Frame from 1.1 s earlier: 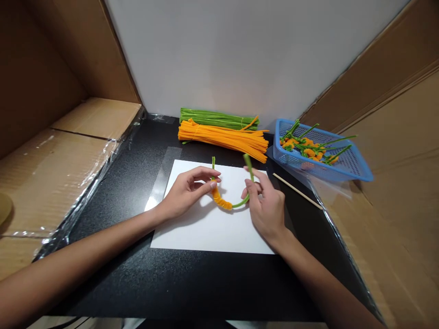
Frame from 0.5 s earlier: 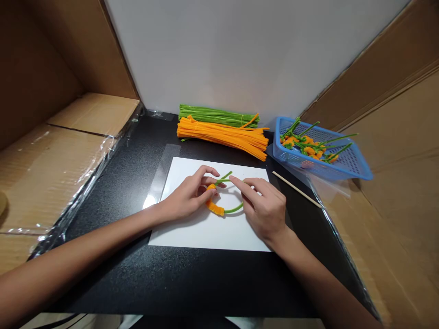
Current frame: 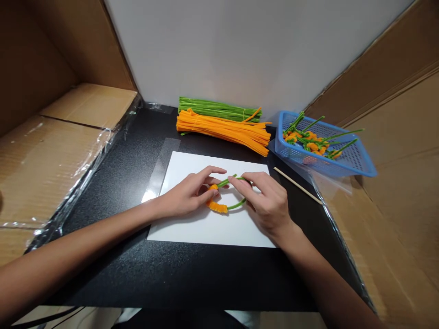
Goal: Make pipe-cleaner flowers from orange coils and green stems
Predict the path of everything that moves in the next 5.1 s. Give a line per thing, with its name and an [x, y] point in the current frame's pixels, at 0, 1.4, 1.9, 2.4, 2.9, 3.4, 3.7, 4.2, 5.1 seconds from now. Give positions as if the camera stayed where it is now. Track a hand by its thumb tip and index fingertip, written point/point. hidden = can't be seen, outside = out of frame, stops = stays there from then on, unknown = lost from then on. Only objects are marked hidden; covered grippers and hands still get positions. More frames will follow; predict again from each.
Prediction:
orange coil flower with green pipe-cleaner stem: [217, 206] [219, 185] [220, 184] [221, 183] [222, 183] [219, 182] [219, 178] stops
left hand: [221, 191]/[228, 174] [216, 185]/[220, 184] [216, 185]/[221, 183] [218, 185]/[220, 182] [217, 187]/[221, 183] [225, 199]/[223, 178] [216, 186]/[218, 178] [215, 186]/[221, 182] [217, 180]/[214, 174]
right hand: [243, 183]/[229, 179] [237, 187]/[229, 186] [238, 188]/[228, 187] [230, 188]/[230, 184] [242, 180]/[235, 180] [239, 178]/[236, 179] [242, 178]/[237, 178] [239, 180]/[234, 182] [228, 189]/[226, 189]

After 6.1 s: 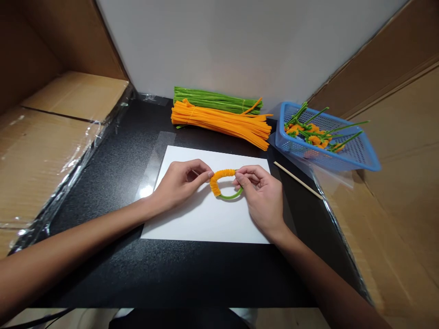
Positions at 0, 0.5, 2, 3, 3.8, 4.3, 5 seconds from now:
orange coil flower with green pipe-cleaner stem: [218, 175] [217, 173] [216, 181] [218, 189] [215, 173] [214, 176] [218, 204]
left hand: [215, 173]/[213, 176] [211, 172]/[209, 177] [205, 181]/[204, 180] [198, 183]/[202, 188] [215, 178]/[215, 170] [220, 181]/[219, 177] [211, 202]/[224, 207]
right hand: [236, 173]/[237, 174] [238, 170]/[237, 171] [227, 181]/[223, 182] [230, 185]/[224, 188] [237, 180]/[232, 182] [233, 185]/[229, 182] [228, 192]/[226, 194]

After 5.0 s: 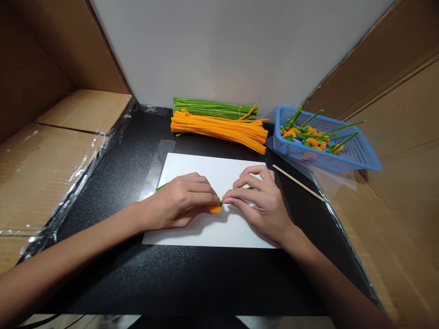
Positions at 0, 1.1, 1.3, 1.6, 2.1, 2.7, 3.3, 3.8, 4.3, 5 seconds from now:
orange coil flower with green pipe-cleaner stem: [216, 208] [217, 191] [216, 191] [215, 191] [214, 189] [215, 205] [193, 223] [194, 214] [197, 212] [206, 201]
left hand: [209, 206]/[222, 211] [221, 194]/[224, 198] [221, 195]/[223, 200] [220, 197]/[223, 197] [218, 196]/[225, 185] [212, 211]/[220, 211] [217, 184]/[197, 230] [217, 177]/[197, 214] [219, 176]/[198, 211] [215, 177]/[210, 197]
right hand: [225, 196]/[224, 198] [226, 193]/[224, 199] [227, 192]/[225, 198] [226, 192]/[224, 198] [223, 196]/[220, 197] [228, 198]/[224, 204] [212, 218]/[212, 229] [209, 221]/[208, 234] [209, 222]/[206, 233] [212, 210]/[212, 205]

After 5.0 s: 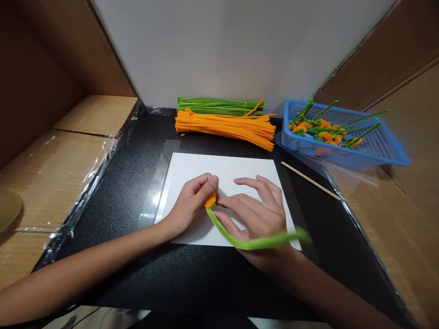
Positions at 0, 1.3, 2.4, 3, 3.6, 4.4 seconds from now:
orange coil flower with green pipe-cleaner stem: [211, 201] [217, 197] [223, 198] [218, 200] [220, 195] [232, 213]
left hand: [219, 176]/[215, 197] [222, 199]/[223, 184] [219, 191]/[219, 199] [220, 183]/[219, 188] [228, 192]/[229, 201] [223, 184]/[221, 201]
right hand: [217, 210]/[217, 204] [216, 204]/[218, 206] [224, 198]/[225, 199] [225, 207]/[220, 213] [231, 205]/[228, 210] [227, 209]/[220, 217]

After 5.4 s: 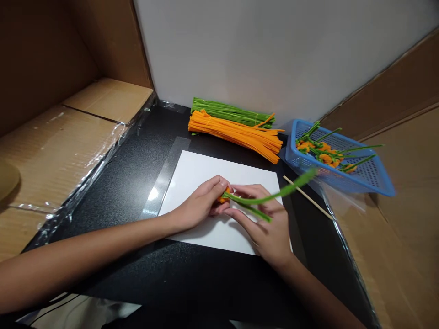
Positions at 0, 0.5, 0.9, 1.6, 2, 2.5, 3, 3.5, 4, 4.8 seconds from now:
orange coil flower with green pipe-cleaner stem: [226, 196] [230, 203] [229, 199] [233, 201] [233, 201] [232, 202] [239, 197] [237, 201] [229, 199] [231, 197]
left hand: [231, 179]/[229, 196] [229, 184]/[228, 209] [242, 205]/[238, 204] [242, 214]/[245, 204] [238, 209]/[246, 203] [238, 209]/[247, 210] [234, 206]/[239, 195] [229, 207]/[237, 203] [232, 204]/[235, 199] [230, 204]/[232, 201]
right hand: [229, 206]/[238, 184] [228, 207]/[226, 200] [237, 201]/[230, 200] [243, 200]/[236, 199] [243, 202]/[235, 201] [242, 205]/[234, 202] [246, 198]/[241, 196] [242, 203]/[235, 203] [236, 201]/[235, 201] [233, 198]/[232, 200]

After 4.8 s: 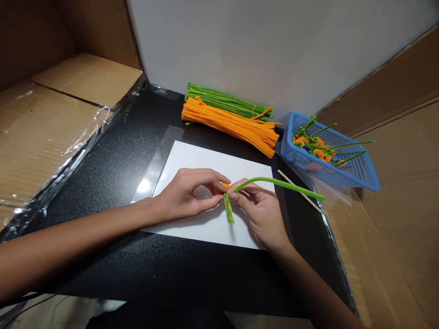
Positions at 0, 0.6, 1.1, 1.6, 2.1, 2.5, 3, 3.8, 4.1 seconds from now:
orange coil flower with green pipe-cleaner stem: [226, 190] [222, 205] [220, 202] [223, 192] [223, 188] [228, 190] [223, 189] stops
left hand: [224, 198]/[226, 195] [221, 204]/[221, 209] [222, 209]/[219, 214] [228, 192]/[223, 191] [229, 197]/[224, 187] [227, 197]/[226, 197] [226, 197]/[218, 176] [227, 196]/[217, 181] [228, 197]/[218, 182]
right hand: [227, 192]/[226, 194] [235, 186]/[229, 181] [252, 173]/[236, 200] [234, 185]/[230, 186] [229, 188]/[229, 189] [228, 188]/[229, 198] [231, 191]/[226, 187] [232, 194]/[223, 192] [231, 196]/[224, 193]

